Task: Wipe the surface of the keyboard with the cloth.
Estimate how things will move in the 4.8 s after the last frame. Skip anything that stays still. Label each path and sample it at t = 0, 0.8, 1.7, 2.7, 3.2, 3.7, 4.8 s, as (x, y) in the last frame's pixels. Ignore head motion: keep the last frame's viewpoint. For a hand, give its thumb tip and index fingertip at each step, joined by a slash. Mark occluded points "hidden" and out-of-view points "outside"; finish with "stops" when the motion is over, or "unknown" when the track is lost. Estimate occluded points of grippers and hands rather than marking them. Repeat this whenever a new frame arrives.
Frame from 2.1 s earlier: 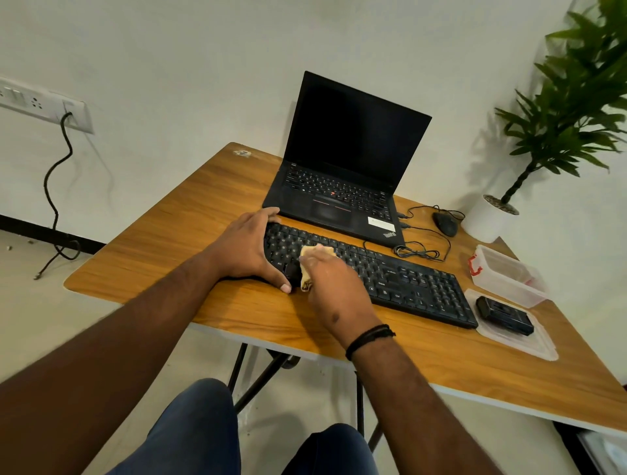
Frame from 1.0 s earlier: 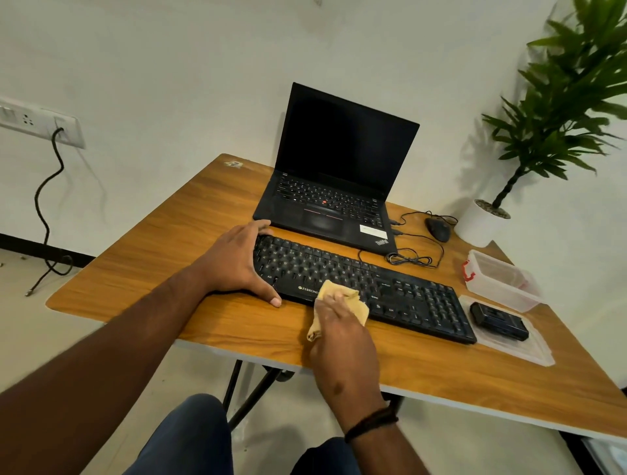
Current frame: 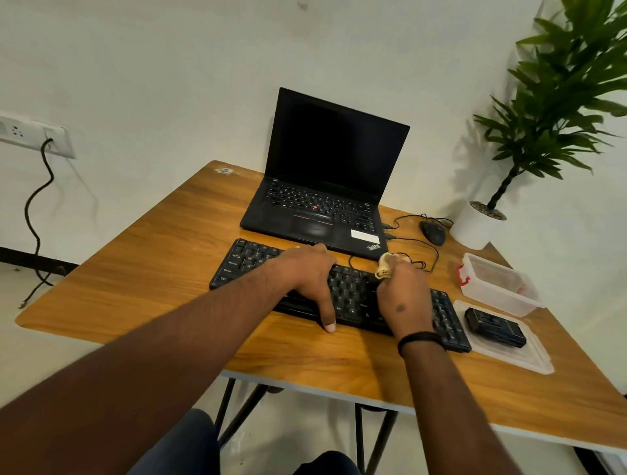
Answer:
yellow cloth: (388, 265) (339, 279) (375, 309) (394, 323) (430, 297) (442, 297) (415, 291)
left hand: (332, 330)/(332, 265) (337, 330)/(333, 281) (339, 328)/(330, 278) (340, 329)/(330, 266) (377, 331)/(369, 257) (384, 337)/(374, 287) (385, 338)/(373, 289)
right hand: (393, 279)/(383, 263) (342, 284)/(328, 277) (386, 309)/(368, 285) (386, 340)/(390, 306) (434, 311)/(443, 279) (448, 311)/(456, 283) (426, 309)/(409, 293)

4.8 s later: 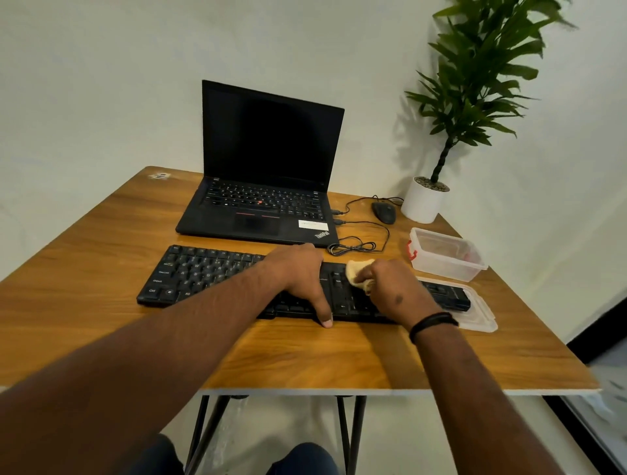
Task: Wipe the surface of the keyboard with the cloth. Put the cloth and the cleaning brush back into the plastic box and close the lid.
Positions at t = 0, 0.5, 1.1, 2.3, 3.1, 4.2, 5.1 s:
yellow cloth: (360, 272) (373, 279) (376, 304) (368, 295) (463, 286) (450, 291) (450, 291)
black external keyboard: (282, 284) (281, 283) (278, 283) (277, 285) (277, 285) (286, 286) (271, 263)
left hand: (332, 324)/(320, 277) (333, 323)/(320, 271) (332, 324)/(321, 264) (343, 324)/(341, 246) (445, 274)/(423, 260) (274, 304)/(271, 283) (224, 284)/(233, 268)
right hand: (372, 288)/(355, 276) (382, 298)/(362, 278) (386, 324)/(366, 298) (373, 285)/(355, 269) (481, 280)/(488, 282) (277, 300)/(284, 276) (283, 280)/(274, 276)

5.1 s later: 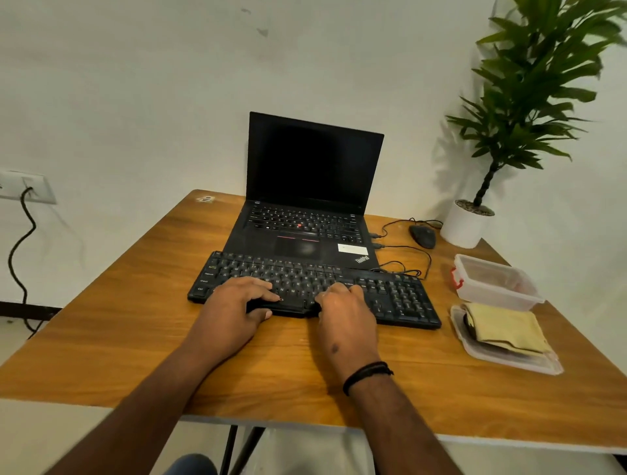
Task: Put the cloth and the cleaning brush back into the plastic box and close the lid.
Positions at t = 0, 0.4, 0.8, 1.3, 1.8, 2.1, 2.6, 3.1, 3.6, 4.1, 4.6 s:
yellow cloth: (506, 328) (506, 328) (506, 328) (518, 323) (516, 268) (499, 285) (508, 288) (524, 290) stops
black boxed cleaning brush: (497, 331) (497, 331) (497, 331) (497, 331) (497, 331) (497, 331) (497, 331) (496, 329) (519, 266) (493, 281) (510, 280)
left hand: (270, 310)/(278, 295) (346, 302)/(348, 297) (474, 302)/(470, 309) (494, 318)/(477, 307) (492, 260)/(486, 256) (473, 272)/(471, 264) (497, 272)/(494, 274) (494, 343)/(482, 317) (510, 277)/(504, 257) (488, 286)/(480, 272) (481, 315)/(476, 311)
right hand: (328, 309)/(318, 303) (379, 293)/(382, 282) (539, 312)/(560, 313) (529, 316)/(542, 310) (535, 267)/(536, 264) (524, 276)/(520, 269) (518, 273)/(514, 273) (506, 343)/(489, 314) (526, 283)/(523, 266) (506, 289)/(499, 280) (525, 320)/(528, 323)

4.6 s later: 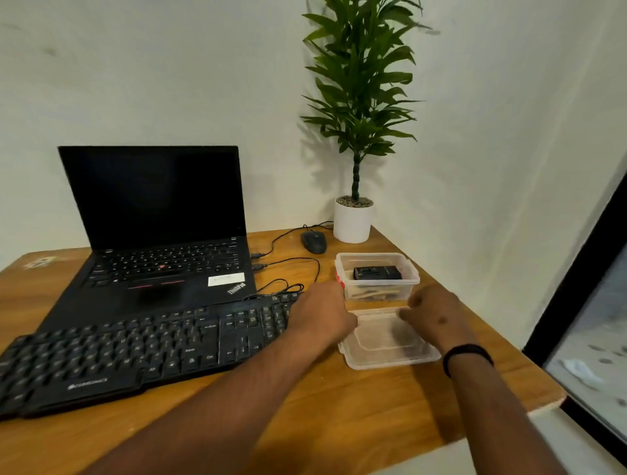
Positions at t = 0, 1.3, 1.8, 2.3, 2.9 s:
clear plastic lid: (387, 337) (372, 264) stops
left hand: (356, 318)/(348, 316) (344, 259)/(337, 264) (349, 256)/(338, 264) (346, 265)/(338, 267) (347, 263)/(325, 240)
right hand: (403, 308)/(407, 310) (408, 256)/(408, 259) (417, 263)/(410, 272) (413, 263)/(413, 271) (414, 262)/(427, 257)

